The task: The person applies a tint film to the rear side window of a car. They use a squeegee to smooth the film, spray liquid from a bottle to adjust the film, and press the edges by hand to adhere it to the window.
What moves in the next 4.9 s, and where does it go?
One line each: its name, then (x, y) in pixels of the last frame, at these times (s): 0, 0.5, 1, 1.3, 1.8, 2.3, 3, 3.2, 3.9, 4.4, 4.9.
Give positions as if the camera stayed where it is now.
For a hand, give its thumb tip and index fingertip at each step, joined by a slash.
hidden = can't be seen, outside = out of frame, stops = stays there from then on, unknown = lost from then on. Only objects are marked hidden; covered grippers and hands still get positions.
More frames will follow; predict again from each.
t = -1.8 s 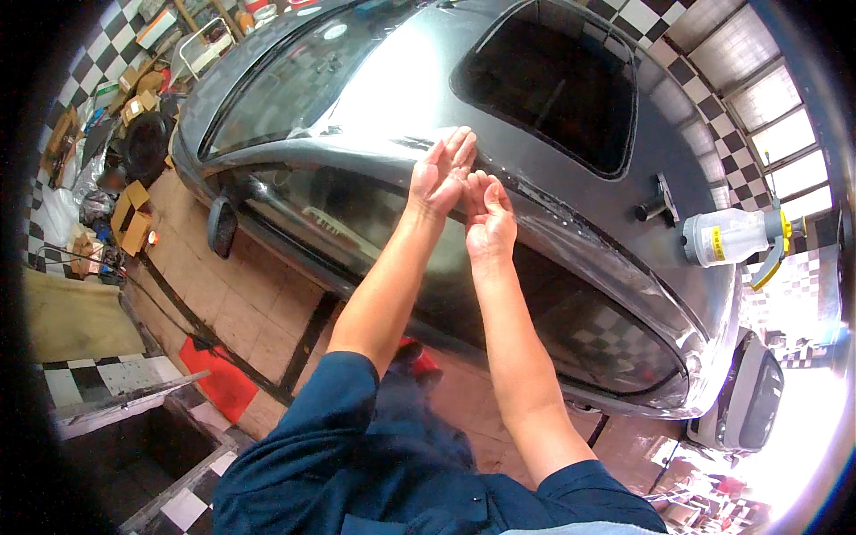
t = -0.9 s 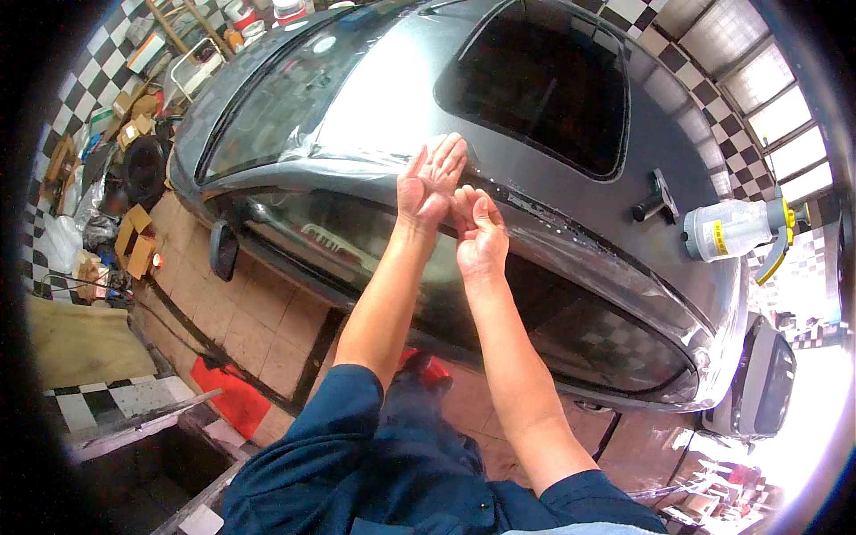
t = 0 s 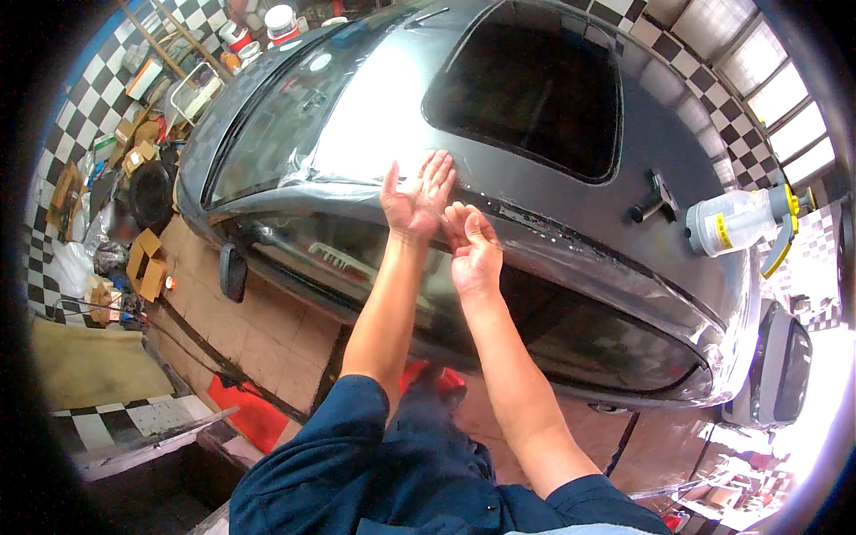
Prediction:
left hand: (392, 160)/(436, 150) (393, 157)/(436, 144) (396, 164)/(436, 147) (399, 162)/(438, 146) (417, 176)/(447, 163) (442, 182)/(460, 173) (443, 181)/(461, 173) (438, 175)/(463, 169) (438, 175)/(466, 169) (446, 174)/(474, 162) (444, 175)/(469, 163)
right hand: (475, 216)/(470, 208) (474, 216)/(468, 209) (473, 219)/(467, 211) (474, 218)/(469, 210) (475, 217)/(468, 207) (512, 216)/(505, 205) (511, 220)/(503, 207) stops

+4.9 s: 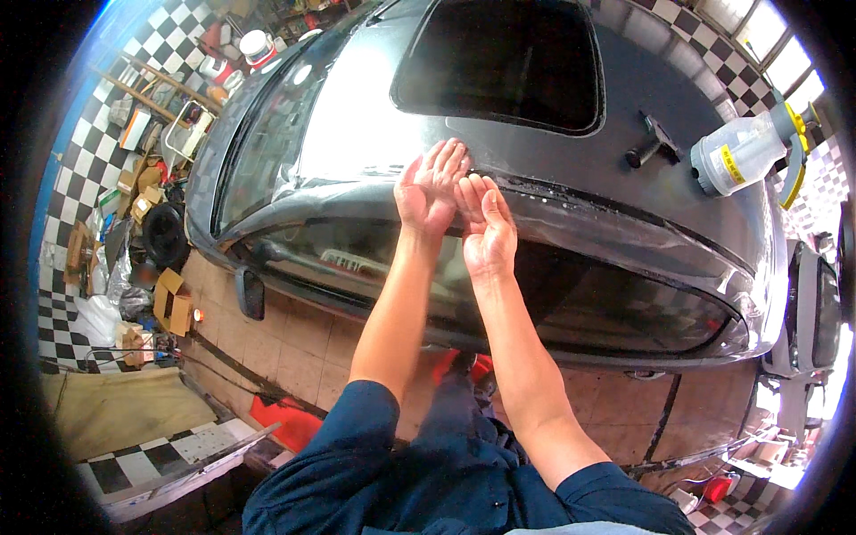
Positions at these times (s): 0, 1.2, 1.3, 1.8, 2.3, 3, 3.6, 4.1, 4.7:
left hand: (419, 156)/(444, 140) (418, 156)/(444, 136) (418, 160)/(438, 145) (400, 184)/(405, 180) (396, 184)/(395, 192) (389, 184)/(395, 192) (401, 193)/(404, 206) (418, 197)/(424, 201) (486, 183)/(496, 169)
right hand: (493, 192)/(484, 178) (492, 191)/(484, 178) (493, 191)/(484, 178) (496, 190)/(486, 179) (491, 195)/(482, 196) (529, 197)/(510, 202) (520, 218)/(503, 228) (521, 219)/(503, 229) (521, 213)/(505, 222)

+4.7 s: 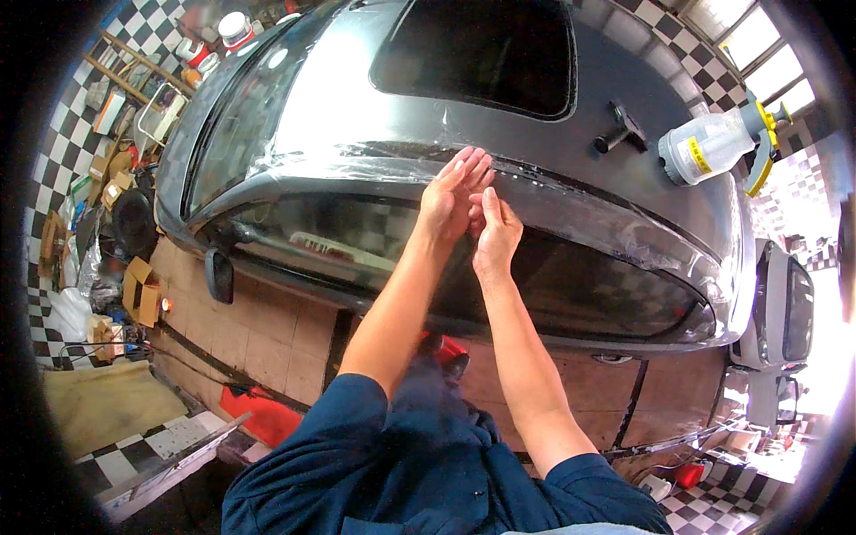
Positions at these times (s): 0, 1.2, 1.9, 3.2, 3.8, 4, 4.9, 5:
left hand: (462, 161)/(471, 149) (415, 173)/(419, 172) (371, 173)/(374, 177) (359, 175)/(358, 187) (435, 211)/(468, 186) (444, 217)/(470, 190) stops
right hand: (494, 190)/(479, 198) (521, 197)/(512, 187) (520, 197)/(509, 191) (509, 205)/(494, 217) (507, 206)/(493, 221) (508, 207)/(492, 221) (639, 147)/(631, 123) (640, 142)/(622, 123)

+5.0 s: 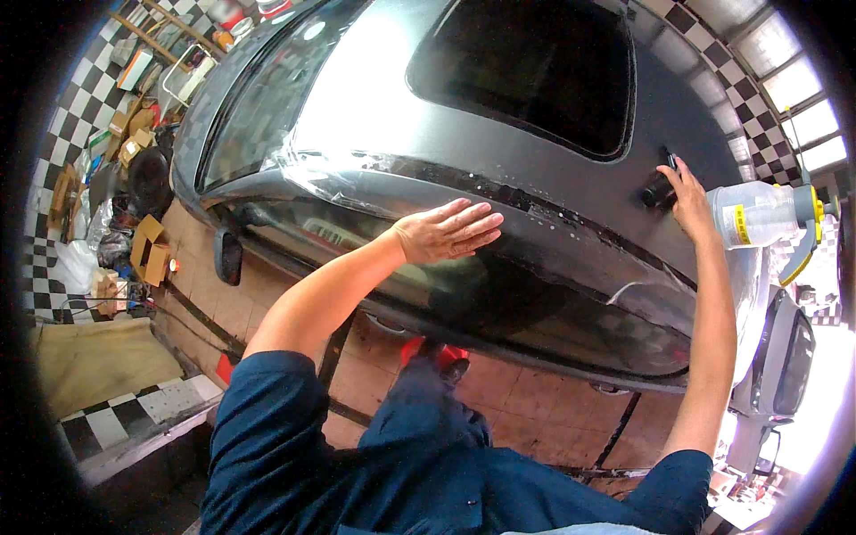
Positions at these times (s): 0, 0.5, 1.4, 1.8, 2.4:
black handled squeegee: (662, 186) (556, 118) (451, 212) (409, 96) (368, 69)
right hand: (684, 193)/(669, 170) (559, 114)/(542, 94) (466, 194)/(447, 177) (429, 95)/(411, 88) (375, 71)/(355, 69)

